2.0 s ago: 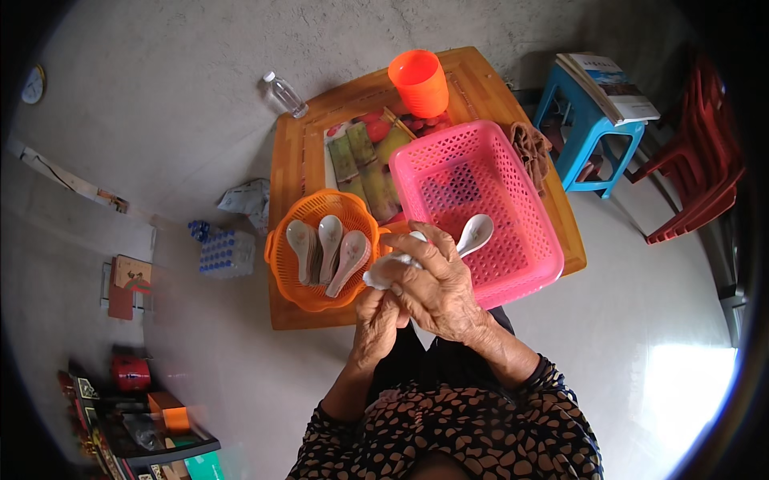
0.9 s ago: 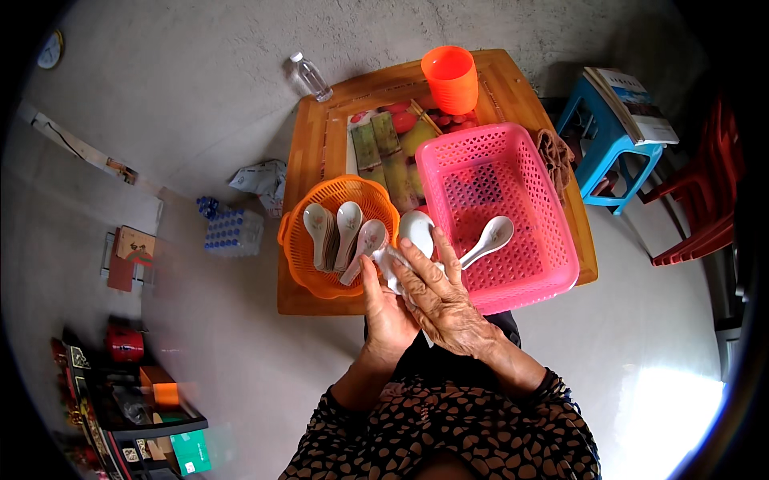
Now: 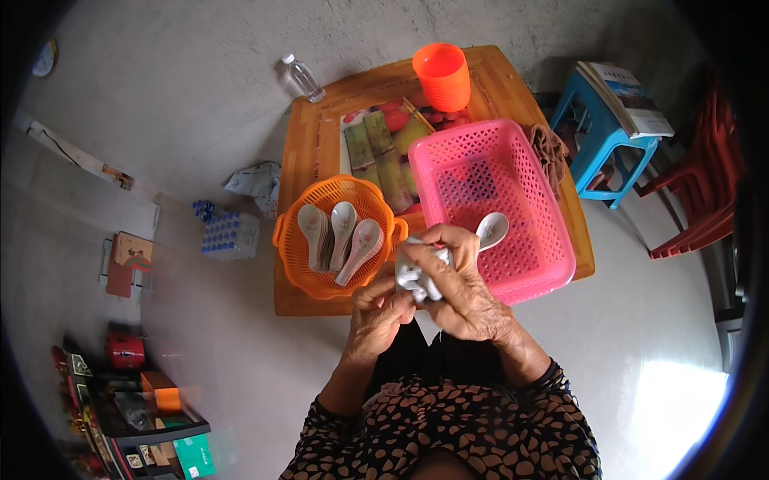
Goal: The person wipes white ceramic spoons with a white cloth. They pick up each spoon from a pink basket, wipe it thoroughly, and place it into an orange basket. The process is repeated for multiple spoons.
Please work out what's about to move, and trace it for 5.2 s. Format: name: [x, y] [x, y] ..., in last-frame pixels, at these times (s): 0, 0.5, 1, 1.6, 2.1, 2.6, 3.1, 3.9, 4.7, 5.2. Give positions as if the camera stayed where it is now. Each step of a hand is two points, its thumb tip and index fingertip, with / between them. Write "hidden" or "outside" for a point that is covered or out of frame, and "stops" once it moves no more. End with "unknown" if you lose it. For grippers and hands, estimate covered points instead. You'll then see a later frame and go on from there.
white ceramic spoon: [406, 259] [399, 258] [389, 252] [396, 249] [399, 258] [402, 257] [388, 241] [368, 253] [395, 292] [385, 279]
white cloth: [419, 274] [441, 262] [423, 279] [419, 272] [419, 256] [421, 237] [416, 260] [408, 298] [395, 261] [399, 296]
left hand: [408, 296]/[413, 275] [427, 289]/[411, 258] [399, 275]/[396, 261] [403, 291]/[404, 261] [406, 293]/[410, 271] [405, 293]/[415, 268] [388, 279]/[394, 246] [350, 253]/[370, 232] [369, 269]/[394, 244] [358, 273]/[388, 248]
right hand: [423, 300]/[406, 249] [464, 271]/[432, 223] [406, 319]/[400, 251] [408, 290]/[401, 258] [408, 274]/[399, 247] [417, 239]/[410, 217] [399, 265]/[399, 249] [402, 303]/[402, 266] [392, 263]/[388, 244] [394, 306]/[380, 293]

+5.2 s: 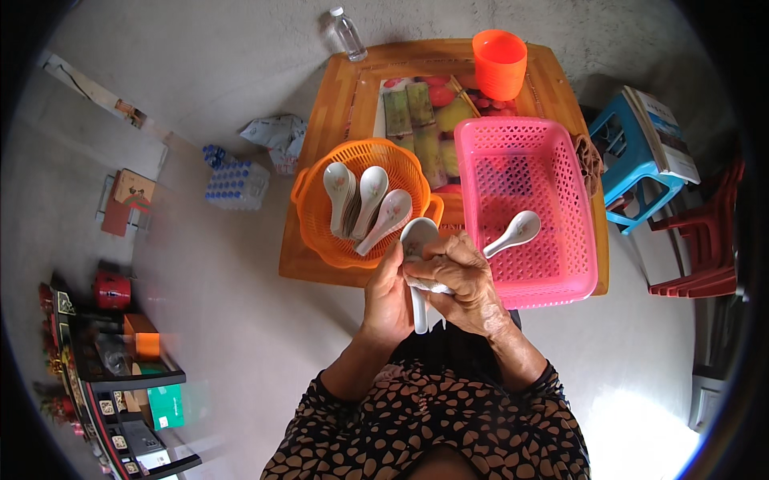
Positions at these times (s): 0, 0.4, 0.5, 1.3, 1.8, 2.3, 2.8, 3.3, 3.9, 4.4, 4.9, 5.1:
white ceramic spoon: [418, 258] [423, 266] [425, 263] [427, 251] [429, 250] [426, 242] [403, 224] [408, 228] [429, 267] [432, 242] [421, 236] [422, 248]
white cloth: [429, 278] [438, 234] [445, 223] [446, 225] [444, 233] [453, 226] [450, 246] [437, 273] [444, 248] [460, 225] [444, 255] [459, 240]
left hand: [391, 246]/[427, 225] [402, 244]/[426, 221] [402, 244]/[419, 220] [426, 264]/[424, 294] [423, 263]/[414, 288] [425, 258]/[426, 291] [395, 247]/[399, 286] [398, 253]/[405, 288] [415, 277]/[400, 317] [424, 275]/[429, 267] [411, 278]/[423, 271] [409, 284]/[421, 275]
right hand: [420, 288]/[412, 272] [429, 238]/[434, 216] [433, 232]/[442, 206] [439, 233]/[435, 209] [445, 241]/[430, 218] [442, 230]/[443, 213] [434, 249]/[452, 214] [423, 283]/[420, 257] [443, 238]/[433, 207] [451, 208]/[450, 192] [437, 256]/[436, 229] [462, 222]/[446, 203]

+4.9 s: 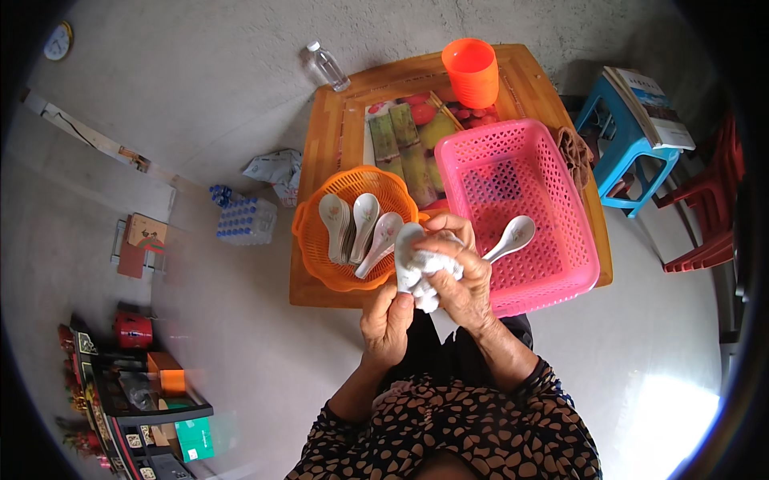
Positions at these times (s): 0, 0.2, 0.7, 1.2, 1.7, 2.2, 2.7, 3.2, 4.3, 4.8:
white ceramic spoon: [407, 254] [410, 265] [413, 251] [417, 270] [388, 246] [412, 239] [394, 252] [369, 254] [347, 257] [377, 275]
white cloth: [428, 270] [442, 254] [426, 279] [439, 260] [412, 278] [432, 273] [437, 284] [466, 289] [437, 293] [380, 253]
left hand: [402, 295]/[414, 287] [401, 301]/[412, 291] [401, 291]/[412, 283] [409, 303]/[415, 301] [387, 282]/[404, 273] [399, 290]/[394, 281] [377, 239]/[385, 245] [342, 232]/[350, 243] [323, 249]/[355, 229] [353, 254]/[385, 230]
right hand: [422, 271]/[417, 246] [441, 237]/[426, 221] [411, 299]/[405, 273] [436, 240]/[422, 227] [403, 273]/[397, 260] [414, 277]/[417, 256] [419, 289]/[409, 267] [451, 289]/[446, 260] [422, 298]/[417, 255] [383, 271]/[378, 238]

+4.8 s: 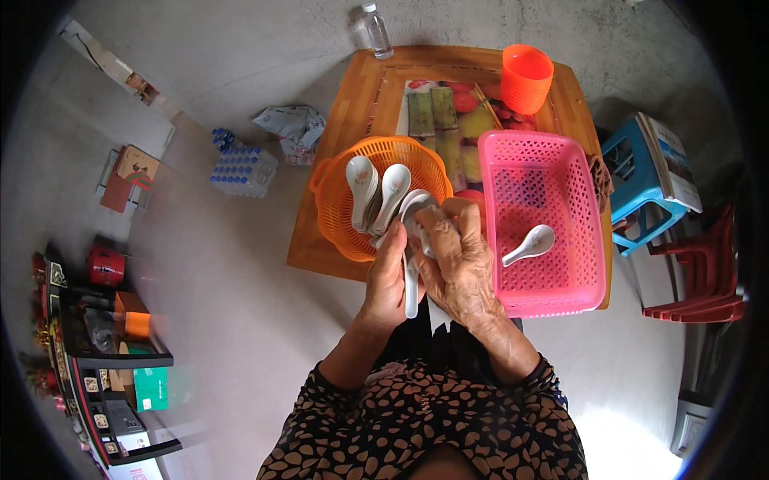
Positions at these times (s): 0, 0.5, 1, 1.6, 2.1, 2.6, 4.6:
white ceramic spoon: [411, 250] [397, 235] [413, 253] [395, 230] [349, 176] [357, 184] [361, 181]
white cloth: [422, 228] [403, 297] [427, 231] [412, 299] [428, 314] [426, 309] [469, 327]
left hand: [392, 222]/[428, 205] [368, 224]/[404, 223] [392, 229]/[424, 207] [372, 222]/[385, 210] [335, 164]/[332, 166] [350, 172]/[342, 168] [506, 245]/[496, 240]
right hand: [419, 247]/[425, 211] [407, 311]/[397, 270] [427, 240]/[431, 211] [410, 312]/[400, 283] [423, 320]/[417, 294] [418, 316]/[416, 288] [465, 342]/[462, 314]

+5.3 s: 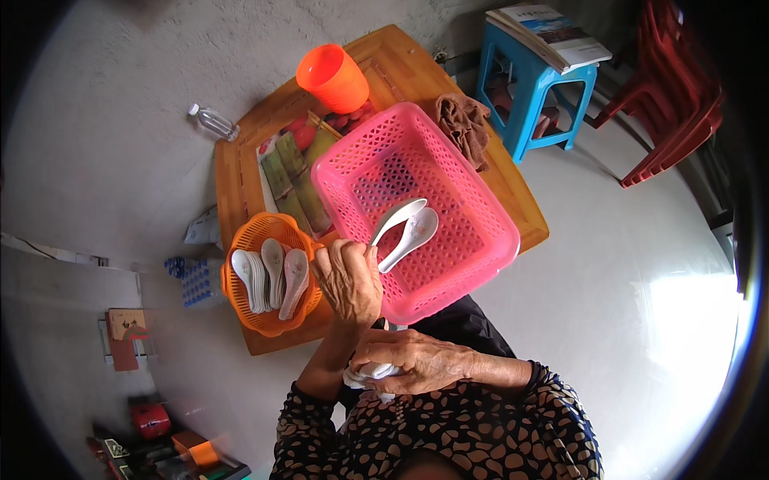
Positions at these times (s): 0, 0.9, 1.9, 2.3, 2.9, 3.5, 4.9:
white cloth: [373, 374] [425, 241] [366, 258] [355, 281] [350, 271] [366, 245] [355, 270]
white ceramic spoon: [395, 220] [375, 235] [347, 273] [349, 268] [337, 272] [347, 283] [340, 283]
left hand: [373, 250]/[363, 247] [362, 270]/[364, 270] [370, 292]/[375, 280] [369, 306]/[373, 279] [361, 305]/[354, 265] [363, 306]/[364, 274] [361, 311]/[349, 272]
right hand: [376, 388]/[358, 370] [411, 244]/[432, 208] [377, 270]/[360, 242] [366, 294]/[348, 280] [362, 292]/[347, 257] [375, 251]/[376, 231] [365, 273]/[352, 253]

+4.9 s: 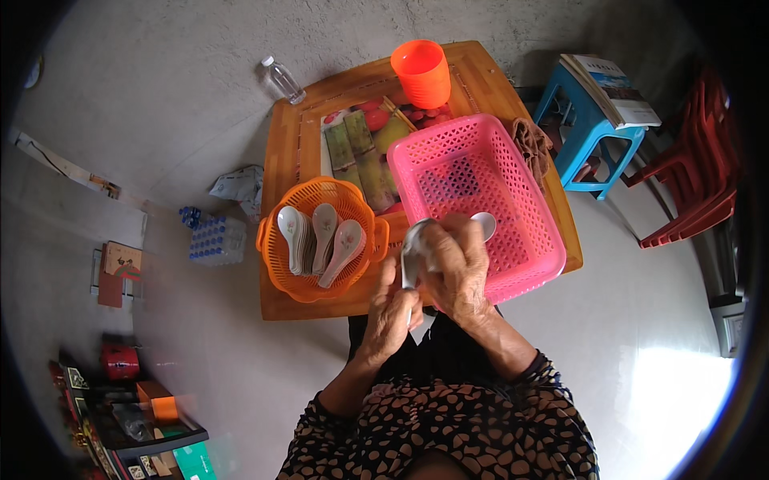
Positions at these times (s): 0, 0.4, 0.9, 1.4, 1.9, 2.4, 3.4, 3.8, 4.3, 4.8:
white cloth: [423, 250] [430, 242] [414, 246] [408, 245] [399, 275] [416, 278] [403, 271] [425, 226] [401, 260] [414, 242]
white ceramic spoon: [412, 257] [408, 265] [411, 248] [408, 254] [398, 244] [385, 249] [399, 270] [405, 278] [396, 284] [393, 269]
left hand: [411, 293]/[407, 253] [412, 291]/[416, 250] [396, 260]/[410, 235] [397, 266]/[410, 239] [374, 257]/[403, 246] [382, 258]/[397, 256] [397, 275]/[400, 253] [389, 271]/[412, 281] [377, 270]/[400, 266] [375, 264]/[395, 261]
right hand: [428, 255]/[427, 231] [433, 248]/[439, 222] [421, 258]/[419, 232] [415, 255]/[413, 228] [406, 284]/[398, 261] [421, 287]/[420, 259] [400, 278]/[399, 247] [427, 231]/[422, 205] [395, 287]/[389, 263] [411, 237]/[409, 221]

